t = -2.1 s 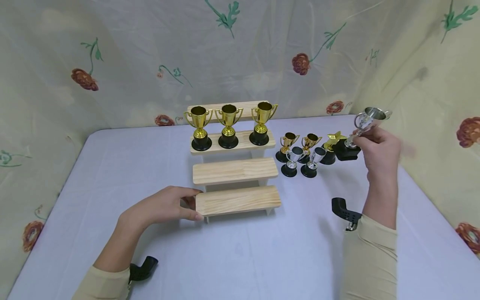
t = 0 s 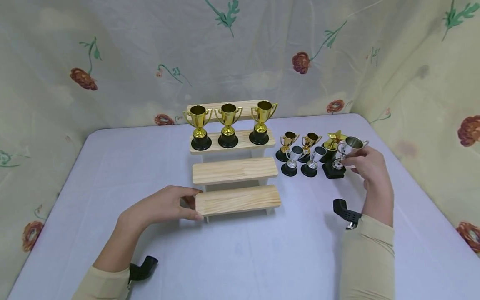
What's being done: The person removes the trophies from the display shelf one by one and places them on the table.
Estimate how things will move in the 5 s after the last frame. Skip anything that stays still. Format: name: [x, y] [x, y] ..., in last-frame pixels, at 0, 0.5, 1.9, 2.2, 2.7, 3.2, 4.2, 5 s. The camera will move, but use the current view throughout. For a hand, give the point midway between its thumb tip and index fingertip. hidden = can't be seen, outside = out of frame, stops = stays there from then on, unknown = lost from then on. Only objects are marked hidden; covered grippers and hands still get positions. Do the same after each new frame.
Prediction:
right hand: [344, 157] [359, 144] [347, 126] [334, 125] [310, 126] [287, 128] [267, 133] [265, 132]

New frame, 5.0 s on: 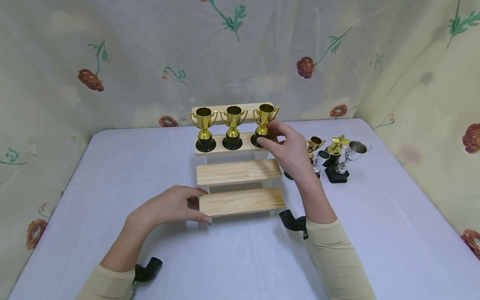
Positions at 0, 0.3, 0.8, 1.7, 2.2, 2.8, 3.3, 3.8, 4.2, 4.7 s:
gold cup trophy with round base: [263, 125] [264, 126] [271, 128] [298, 132] [304, 139] [301, 148] [295, 159] [291, 169] [289, 177] [290, 180]
right hand: [269, 135] [269, 135] [276, 136] [299, 140] [305, 146] [302, 155] [300, 166] [297, 174] [296, 181] [297, 184]

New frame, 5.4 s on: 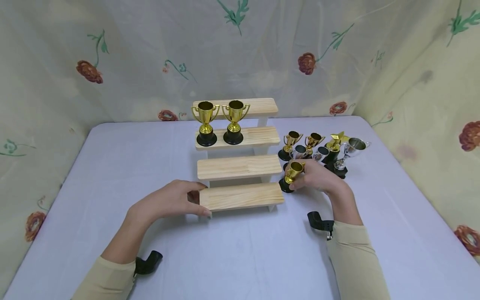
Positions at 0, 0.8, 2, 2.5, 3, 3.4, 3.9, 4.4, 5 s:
right hand: [294, 180] [293, 173] [295, 146] [285, 138] [275, 130] [268, 125] [261, 119] [254, 116] [253, 115]

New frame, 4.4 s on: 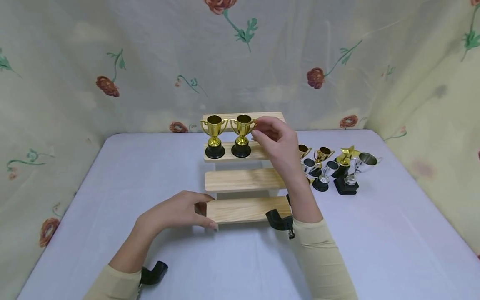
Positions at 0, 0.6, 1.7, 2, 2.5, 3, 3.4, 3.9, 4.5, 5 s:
gold cup trophy with round base: [242, 136] [243, 137] [257, 140] [261, 144] [269, 145] [287, 148] [305, 151] [329, 155] [335, 170] [330, 178]
right hand: [262, 128] [261, 127] [274, 129] [278, 130] [288, 135] [306, 138] [326, 140] [348, 145] [354, 156] [347, 168]

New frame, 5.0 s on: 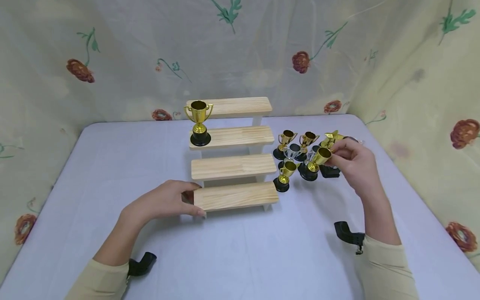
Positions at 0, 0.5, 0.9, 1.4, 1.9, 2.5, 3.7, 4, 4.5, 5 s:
gold cup trophy with round base: [315, 163] [307, 170] [307, 172] [308, 174] [308, 175] [303, 174] stops
right hand: [331, 154] [324, 162] [324, 165] [324, 165] [323, 166] [325, 165] [319, 156] [316, 155] [307, 152] [290, 149]

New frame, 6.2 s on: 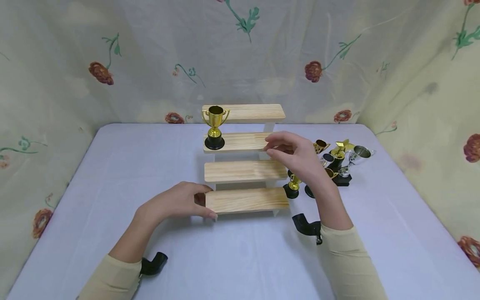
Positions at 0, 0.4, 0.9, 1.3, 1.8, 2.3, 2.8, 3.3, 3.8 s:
gold cup trophy with round base: [215, 127] [215, 127] [215, 127] [215, 127] [215, 127] [215, 127] [216, 128] [219, 133] [230, 135]
right hand: [273, 146] [265, 143] [254, 135] [248, 126] [242, 119] [238, 115] [236, 117] [238, 120] [250, 123]

